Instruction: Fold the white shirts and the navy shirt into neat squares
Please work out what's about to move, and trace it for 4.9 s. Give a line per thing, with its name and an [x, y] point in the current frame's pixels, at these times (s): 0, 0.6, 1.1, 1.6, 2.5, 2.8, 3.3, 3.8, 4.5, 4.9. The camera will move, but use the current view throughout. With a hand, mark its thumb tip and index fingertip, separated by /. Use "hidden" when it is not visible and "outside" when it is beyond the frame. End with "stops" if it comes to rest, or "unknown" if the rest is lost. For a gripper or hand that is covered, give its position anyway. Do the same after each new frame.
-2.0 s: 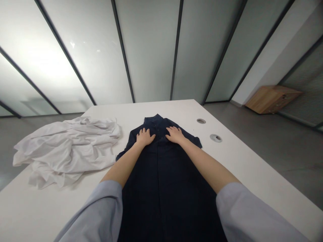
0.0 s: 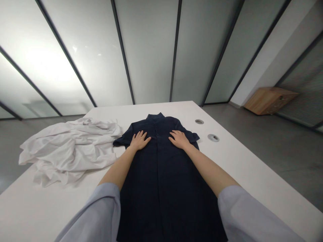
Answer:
right hand: [169, 138]/[170, 133] [172, 139]/[173, 134] [184, 145]/[182, 139] [198, 121]/[195, 124] unknown

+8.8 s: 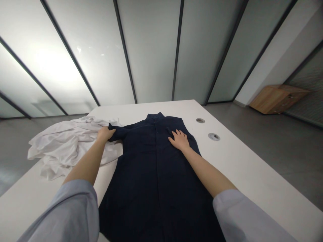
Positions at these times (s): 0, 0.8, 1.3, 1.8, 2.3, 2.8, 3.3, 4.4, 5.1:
navy short-sleeved shirt: [156, 173] [157, 172] [156, 172] [158, 168] [159, 168] [160, 170] [160, 169] stops
left hand: [114, 129]/[111, 130] [131, 127]/[132, 128] [134, 127]/[136, 129] [134, 125]/[135, 126] [140, 122]/[134, 117] [141, 136]/[137, 131] [148, 139]/[140, 134] [143, 148]/[139, 140] [145, 144]/[140, 136]

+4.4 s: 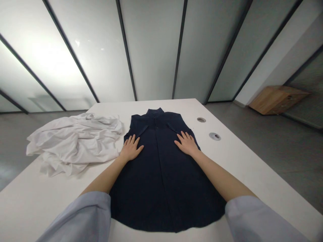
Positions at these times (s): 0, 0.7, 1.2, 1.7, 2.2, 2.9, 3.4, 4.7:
navy short-sleeved shirt: [161, 165] [161, 166] [162, 168] [161, 173] [161, 173] [160, 174] [160, 173] [161, 178]
right hand: [174, 141]/[177, 134] [173, 138]/[176, 131] [170, 139]/[175, 132] [171, 147]/[176, 138] [168, 135]/[172, 130] [171, 128]/[173, 126] [169, 126]/[170, 124] [165, 136]/[168, 130]

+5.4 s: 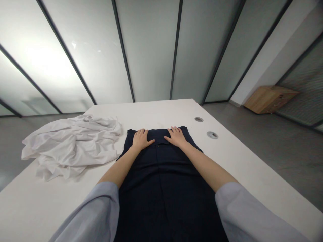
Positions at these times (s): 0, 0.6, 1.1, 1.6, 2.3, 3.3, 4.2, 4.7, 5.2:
navy short-sleeved shirt: [161, 179] [161, 175] [161, 173] [160, 170] [160, 162] [160, 151] [158, 142] [158, 140] [158, 139]
right hand: [164, 137]/[168, 129] [161, 141]/[164, 133] [161, 136]/[165, 128] [164, 143]/[169, 135] [168, 142]/[172, 134] [170, 139]/[171, 134] [170, 137]/[172, 135] [168, 145]/[171, 137] [168, 146]/[168, 145]

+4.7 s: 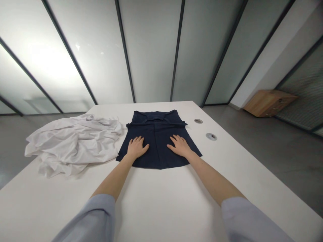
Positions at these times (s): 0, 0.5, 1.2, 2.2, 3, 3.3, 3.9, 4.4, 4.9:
navy short-sleeved shirt: [158, 140] [158, 139] [158, 135] [158, 134] [158, 135] [158, 136] [158, 136] [158, 136] [160, 151]
left hand: [148, 145]/[144, 139] [149, 146]/[149, 148] [156, 156]/[153, 142] [154, 149]/[148, 146] [124, 148]/[129, 146] [120, 146]/[124, 145] [123, 129]/[125, 129] [131, 138]/[132, 131] [129, 144]/[130, 142]
right hand: [168, 145]/[170, 138] [167, 147]/[168, 145] [165, 155]/[164, 145] [165, 158]/[161, 146] [193, 147]/[186, 144] [195, 143]/[191, 142] [193, 125]/[190, 126] [181, 134]/[180, 129] [193, 144]/[190, 143]

